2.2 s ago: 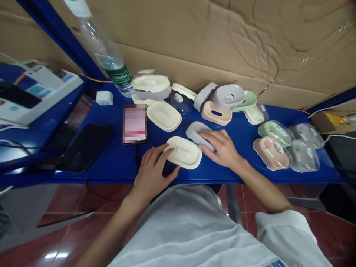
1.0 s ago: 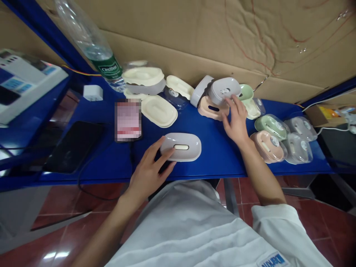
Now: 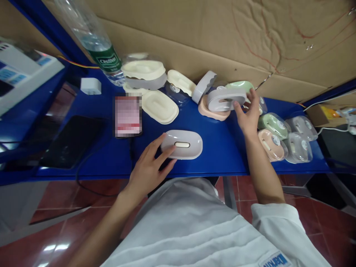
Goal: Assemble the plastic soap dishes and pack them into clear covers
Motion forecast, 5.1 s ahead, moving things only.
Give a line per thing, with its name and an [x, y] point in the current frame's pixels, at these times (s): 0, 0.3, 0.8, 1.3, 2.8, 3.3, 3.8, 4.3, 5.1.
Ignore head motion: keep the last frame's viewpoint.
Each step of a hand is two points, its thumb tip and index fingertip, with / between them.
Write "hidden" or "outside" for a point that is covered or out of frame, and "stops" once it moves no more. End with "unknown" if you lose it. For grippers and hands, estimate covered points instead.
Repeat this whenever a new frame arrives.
grey slotted soap dish: [182, 144] [183, 144] [182, 145] [183, 145] [186, 150] [186, 148] [286, 99] [276, 106] [276, 106]
grey slotted soap dish: [227, 98] [243, 93] [248, 84] [246, 84] [233, 119] [233, 119] [233, 119] [233, 119] [231, 117]
peach slotted soap dish: [213, 110] [213, 110] [213, 110] [213, 110] [213, 110] [213, 110] [213, 110] [213, 110] [185, 142]
clear plastic cover: hidden [223, 91] [229, 92] [218, 99] [186, 147] [186, 145] [287, 97] [277, 104] [277, 104]
right hand: [234, 102]/[246, 90] [254, 94]/[256, 96] [237, 98]/[237, 102] [231, 96]/[231, 99] [188, 165]/[176, 141] [190, 161]/[176, 141] [273, 114]/[293, 90] [276, 104]/[283, 93] [214, 123]/[214, 110]

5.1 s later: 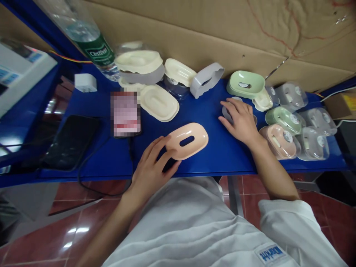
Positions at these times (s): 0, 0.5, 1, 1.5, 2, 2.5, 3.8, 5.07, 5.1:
grey slotted soap dish: [237, 111] [243, 117] stops
grey slotted soap dish: [207, 79] [201, 80] [210, 105] [210, 94] stops
peach slotted soap dish: [187, 141] [183, 143] [183, 142] [181, 142] [175, 140] [187, 154] [182, 141] [184, 148] [184, 148]
cream soap dish base: [180, 71] [180, 71] [180, 71] [177, 69] [202, 131] [186, 155] hidden hidden hidden
left hand: [175, 158]/[176, 152] [179, 163]/[179, 151] [176, 161]/[179, 152] [174, 162]/[179, 153] [166, 163]/[168, 152] [183, 173]/[184, 167] [172, 158]/[176, 151] [175, 161]/[179, 151] [175, 161]/[179, 151]
right hand: [219, 119]/[219, 103] [206, 97]/[197, 73] [207, 118]/[205, 95] [182, 80]/[186, 79] [202, 148]/[195, 148] [200, 165]/[192, 148] [232, 135]/[237, 121] [177, 92]/[181, 77] [177, 92]/[182, 77]

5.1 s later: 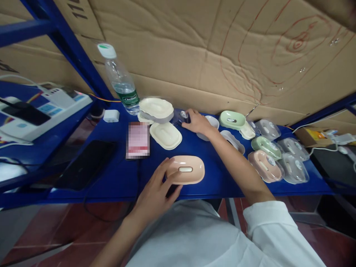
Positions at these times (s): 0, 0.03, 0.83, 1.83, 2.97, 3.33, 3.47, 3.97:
clear plastic cover: [182, 117] [183, 117] [187, 167] [189, 173] stops
left hand: [177, 183]/[182, 172] [177, 183]/[182, 172] [178, 184]/[170, 159] [177, 185]/[179, 165] stops
right hand: [181, 124]/[184, 114] [181, 125]/[185, 114] [198, 185]/[192, 166] [199, 192]/[194, 175] [200, 193]/[198, 177] [201, 192]/[200, 178] [199, 193]/[199, 179] [197, 194]/[197, 173]

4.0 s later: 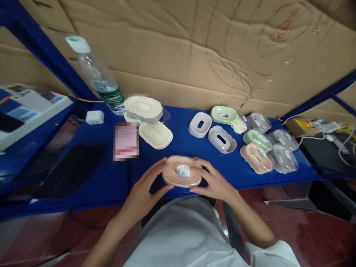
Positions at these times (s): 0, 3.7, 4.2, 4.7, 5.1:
peach slotted soap dish: [182, 171] [270, 136] stops
cream soap dish base: [156, 134] [156, 134] [156, 134] [167, 141] [176, 146]
clear plastic cover: [182, 171] [272, 135] stops
right hand: [190, 192]/[188, 170] [262, 142]/[281, 134] [256, 140]/[279, 126] [188, 149]/[184, 136] [194, 146]/[188, 135]

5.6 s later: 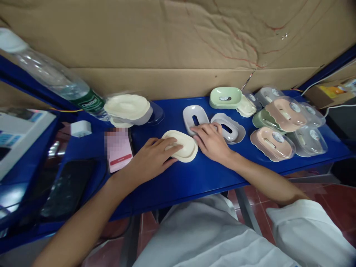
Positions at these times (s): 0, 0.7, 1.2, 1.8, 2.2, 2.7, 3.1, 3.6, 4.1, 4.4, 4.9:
grey slotted soap dish: [196, 120] [177, 131] [179, 132] [180, 134] [185, 135] [184, 134] [184, 134] [183, 136] stops
clear plastic cover: [126, 102] [126, 102] [126, 102] [126, 102] [126, 102] [123, 97] [184, 110] [183, 130] [182, 133] stops
left hand: [173, 155]/[182, 147] [173, 145]/[170, 125] [173, 145]/[171, 127] [173, 146]/[172, 132] [177, 146]/[176, 132] [177, 147]/[177, 134] [178, 148]/[168, 121] [178, 149]/[170, 121] [178, 148]/[170, 121] [179, 150]/[170, 123] [179, 151]/[175, 123]
right hand: [198, 136]/[191, 130] [187, 147]/[179, 141] [190, 145]/[179, 141] [194, 140]/[190, 132] [157, 118]/[152, 101] [125, 95]/[131, 83] [193, 120]/[195, 104] [195, 140]/[194, 124] [192, 147]/[189, 127] stops

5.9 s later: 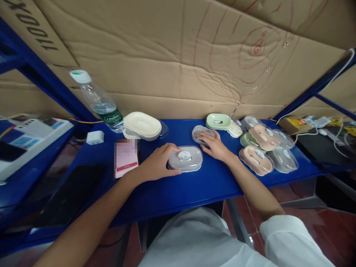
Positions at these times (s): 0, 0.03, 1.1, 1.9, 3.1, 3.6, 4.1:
grey slotted soap dish: [204, 134] [202, 133] [198, 131] [188, 140] [180, 146] [177, 133] [180, 145]
grey slotted soap dish: [185, 159] [186, 161] [206, 151] [219, 143] stops
cream soap dish base: [234, 130] [234, 130] [234, 130] [234, 124] [224, 107] [182, 149] [181, 158]
clear plastic cover: [185, 156] [186, 158] [207, 149] [220, 141] stops
left hand: [181, 172]/[180, 152] [181, 174]/[182, 154] [179, 156]/[180, 145] [181, 145]/[182, 145] [179, 156]/[176, 147] [169, 144]/[170, 137] [177, 155]/[176, 148]
right hand: [201, 146]/[196, 139] [201, 144]/[195, 137] [206, 162]/[204, 150] [228, 133]/[231, 131] [227, 116]/[228, 119] [184, 156]/[186, 153] [185, 160]/[180, 147]

